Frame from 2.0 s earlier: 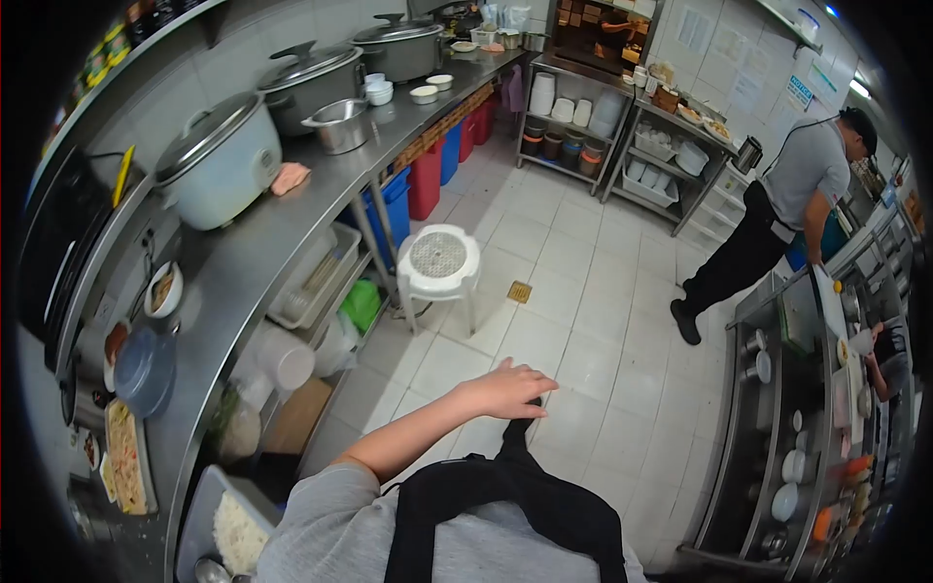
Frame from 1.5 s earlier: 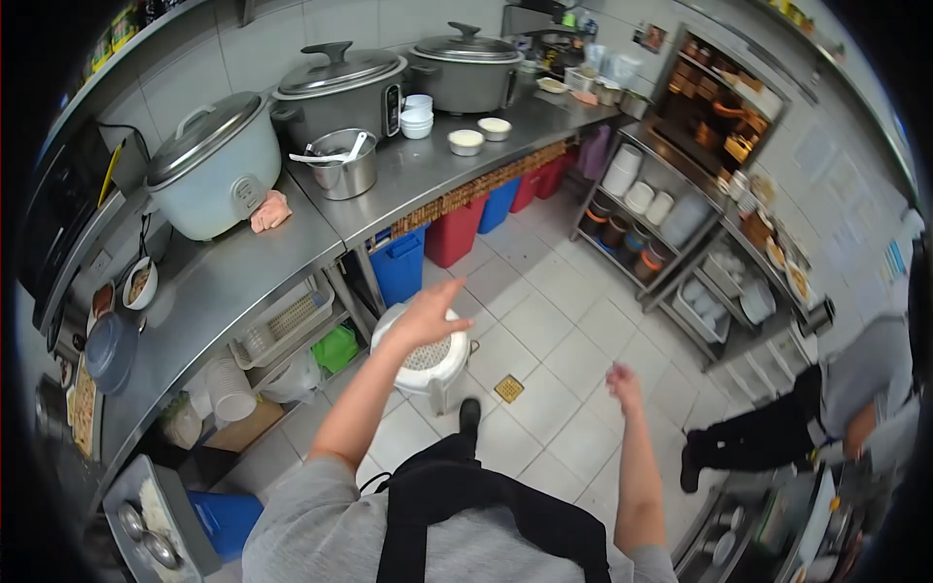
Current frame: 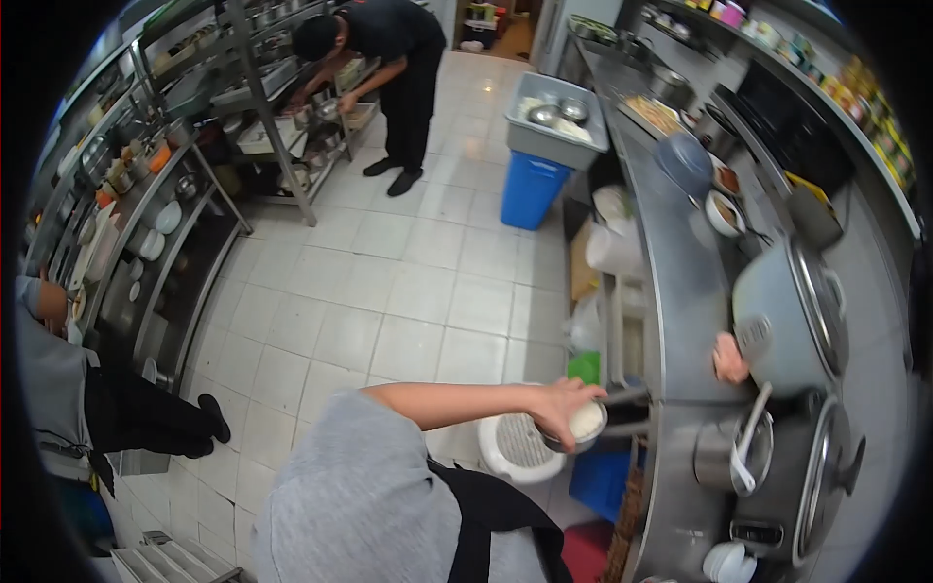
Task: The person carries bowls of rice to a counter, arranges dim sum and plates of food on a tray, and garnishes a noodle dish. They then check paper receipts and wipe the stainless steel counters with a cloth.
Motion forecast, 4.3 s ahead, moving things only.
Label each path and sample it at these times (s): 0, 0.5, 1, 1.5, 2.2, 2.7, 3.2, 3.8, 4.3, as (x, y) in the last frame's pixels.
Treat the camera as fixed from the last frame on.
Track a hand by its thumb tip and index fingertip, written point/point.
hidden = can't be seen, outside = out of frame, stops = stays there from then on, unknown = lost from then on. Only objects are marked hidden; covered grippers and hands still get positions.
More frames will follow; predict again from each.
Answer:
small metal bowl of rice: (585, 423) (426, 186) (426, 103) (459, 49) (484, 18) (421, 19) (389, 17) (378, 16) (378, 16)
small metal bowl of rice: hidden (561, 264) (509, 98) (508, 54) (504, 26) (452, 13) (403, 7) outside hidden
left hand: (563, 447)/(604, 393) (418, 191)/(426, 160) (433, 99)/(421, 87) (462, 46)/(458, 38) (484, 17)/(479, 11) (428, 16)/(416, 12) (397, 13)/(384, 11) (388, 16)/(379, 11) (496, 74)/(503, 80)
right hand: (651, 579)/outside (543, 273)/(586, 246) (505, 104)/(515, 88) (503, 58)/(513, 49) (505, 28)/(501, 23) (457, 15)/(446, 13) (409, 10)/(397, 5) (388, 4)/(383, 0) (423, 39)/(417, 43)

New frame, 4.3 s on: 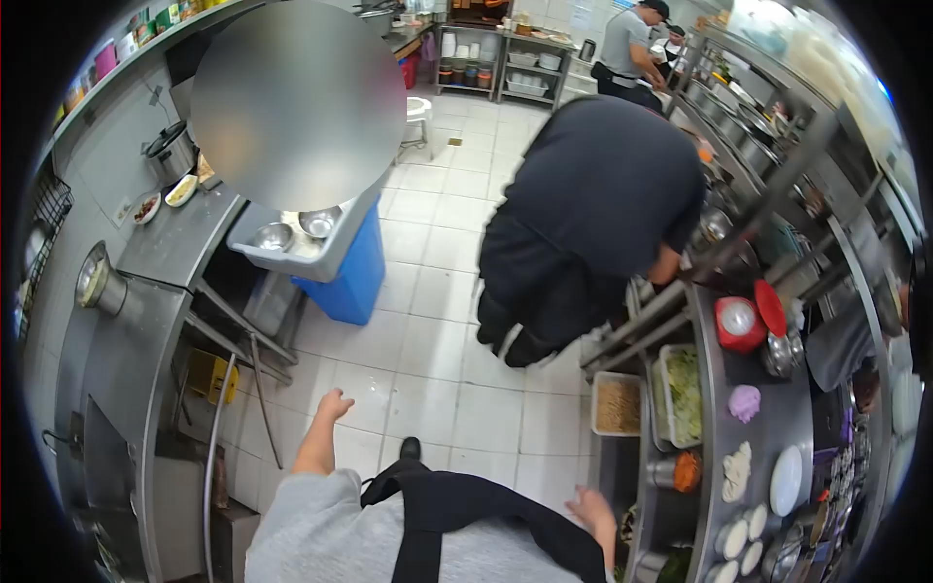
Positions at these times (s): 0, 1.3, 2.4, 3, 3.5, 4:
left hand: (353, 402)/(340, 392) (419, 105)/(413, 103) (444, 70)/(448, 75) (472, 38)/(472, 40) (436, 69)/(431, 72) (476, 33)/(475, 36)
right hand: (566, 505)/(577, 488) (448, 56)/(431, 61) (483, 40)/(477, 43) (492, 48)/(495, 50) (505, 46)/(506, 47) (543, 51)/(548, 55)

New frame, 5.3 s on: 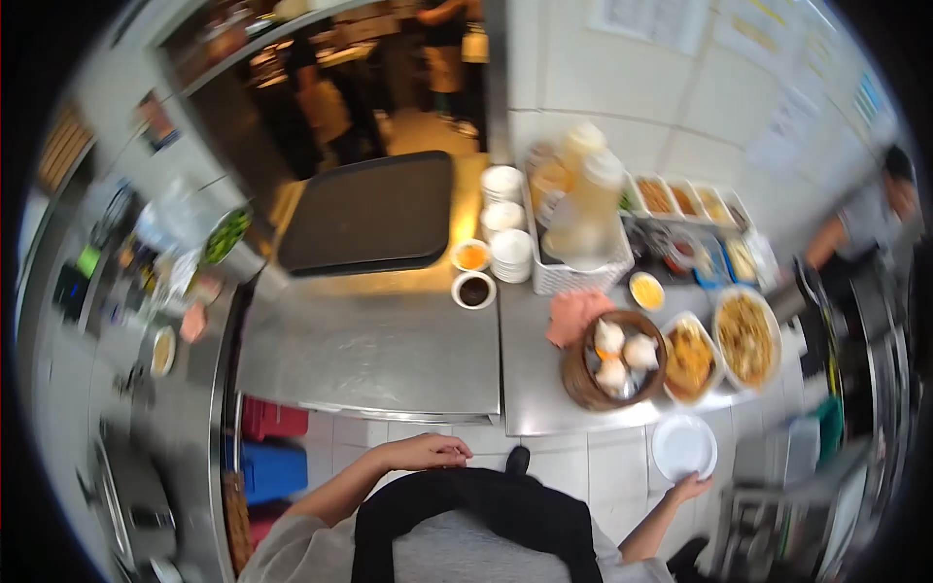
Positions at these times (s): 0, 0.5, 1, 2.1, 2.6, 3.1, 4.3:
round white plate: (684, 447) (507, 440) (361, 364) (372, 353) stops
bamboo steamer of dumplings: (620, 356) (620, 356) (612, 355) (360, 346) stops
small squeeze bottle: (584, 238) (584, 238) (584, 238) (612, 232) (400, 329) (372, 319) (664, 357)
left hand: (463, 461)/(469, 460) (451, 424)/(469, 392) (319, 368)/(326, 346) (291, 349)/(301, 335) (292, 361)/(293, 342) (287, 362)/(291, 342) (532, 393)/(543, 356)
right hand: (698, 472)/(711, 472) (556, 457)/(576, 434) (646, 380)/(653, 366) (593, 241)/(620, 228) (390, 351)/(386, 314) (363, 339)/(358, 308) (645, 389)/(662, 375)

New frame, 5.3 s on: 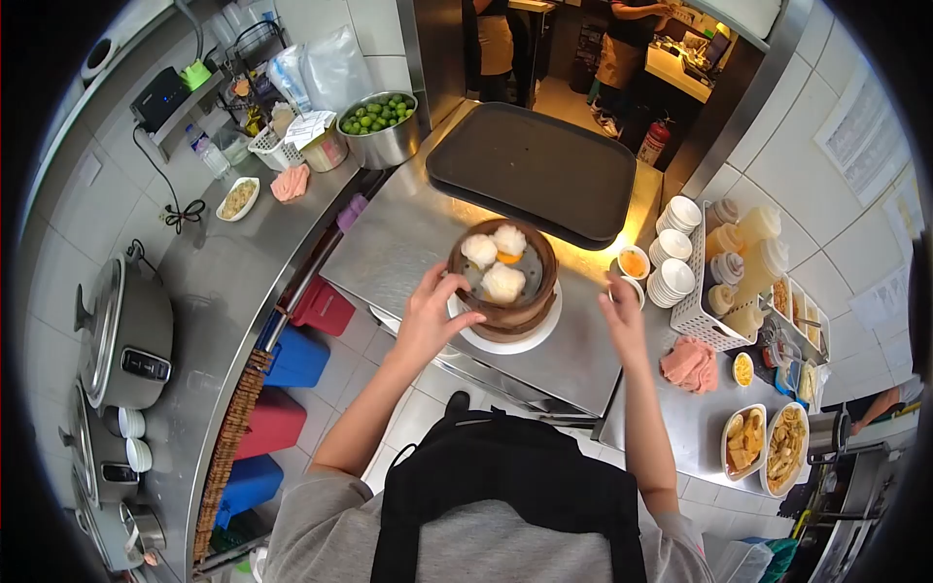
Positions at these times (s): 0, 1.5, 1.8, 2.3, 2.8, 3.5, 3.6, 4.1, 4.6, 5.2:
round white plate: (506, 318) (487, 251) (496, 153) stops
bamboo steamer of dumplings: (509, 310) (487, 243) (496, 147) stops
bamboo steamer of dumplings: (501, 268) (485, 211) (500, 121) stops
left hand: (478, 317)/(462, 288) (429, 209)/(438, 206) (454, 112)/(455, 116) (455, 138)/(455, 131) (448, 139)/(449, 130) (379, 205)/(390, 191) (345, 221)/(359, 211) (279, 360)/(284, 355) (244, 423)/(244, 415) (252, 412)/(250, 412)
right hand: (600, 298)/(609, 274) (540, 206)/(537, 211) (532, 117)/(525, 123) outside outside outside outside (345, 109)/(352, 98) (425, 256)/(425, 241) (431, 272)/(427, 254)

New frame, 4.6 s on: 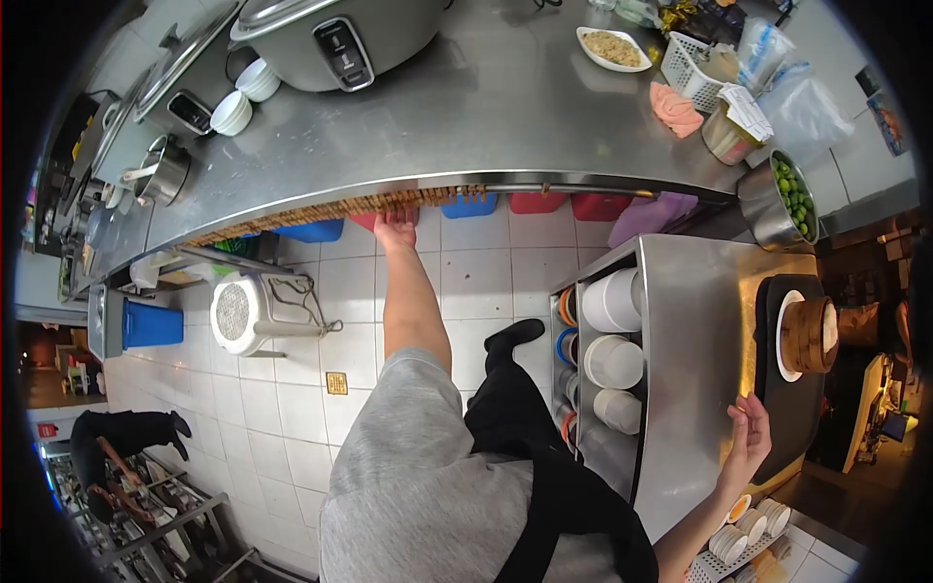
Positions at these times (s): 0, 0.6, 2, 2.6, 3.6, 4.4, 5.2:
white dish of lemon chicken: hidden hidden outside outside (670, 567) (714, 438) (714, 438)
left hand: (379, 211)/(386, 201) (400, 213)/(395, 208) (707, 370)/(717, 364) outside (680, 555)/(689, 537) (475, 289)/(451, 292) (694, 405)/(702, 392)
right hand: (743, 414)/(750, 395) (728, 423)/(740, 406) (812, 406)/(803, 422) outside outside (697, 510)/(703, 499) outside

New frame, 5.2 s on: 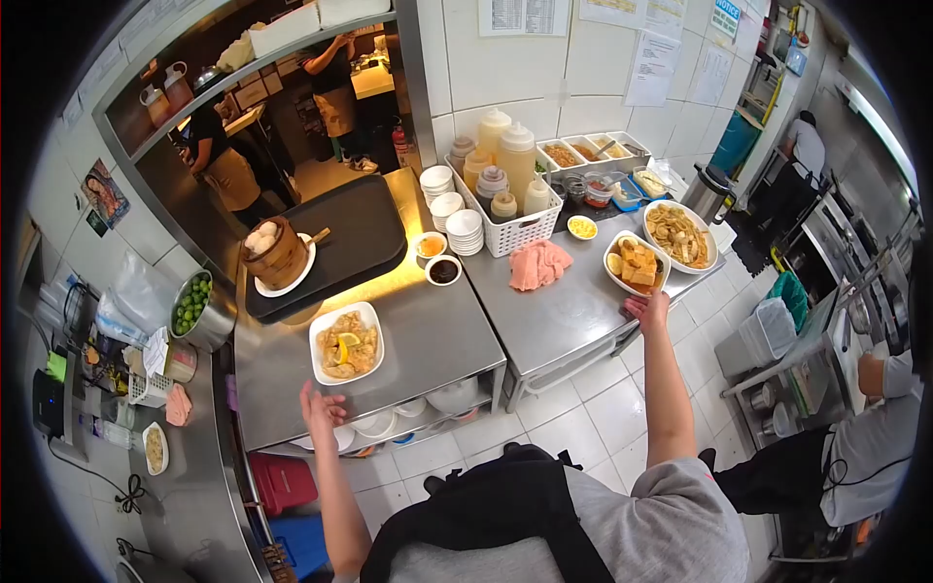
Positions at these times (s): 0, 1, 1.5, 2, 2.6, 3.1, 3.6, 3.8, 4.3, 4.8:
white dish of lemon chicken: (347, 344) (289, 384) (277, 383) stops
white dish of tofu and egg: (636, 264) (373, 341) (303, 361) (315, 356) (315, 356) (354, 335) (357, 339) (352, 336) stops
pink cloth: (539, 264) (539, 264) (539, 264) (539, 264) (419, 417) (372, 385) (375, 384) (396, 390) (458, 354) (438, 357)
left hand: (316, 392)/(312, 380) (270, 419)/(264, 401) (259, 416)/(254, 401) (320, 403)/(313, 388) (351, 419)/(365, 404) (322, 370)/(312, 355) (326, 373)/(299, 361) (351, 398)/(324, 392) (338, 386)/(342, 378) (332, 367)/(337, 353)
right hand: (654, 287)/(653, 289) (430, 349)/(424, 335) (359, 362)/(359, 351) (552, 241)/(554, 225) (399, 418)/(381, 396) (399, 331)/(394, 325) (402, 334)/(397, 329) (392, 331)/(389, 327) (426, 324)/(425, 321) (400, 330)/(395, 324)

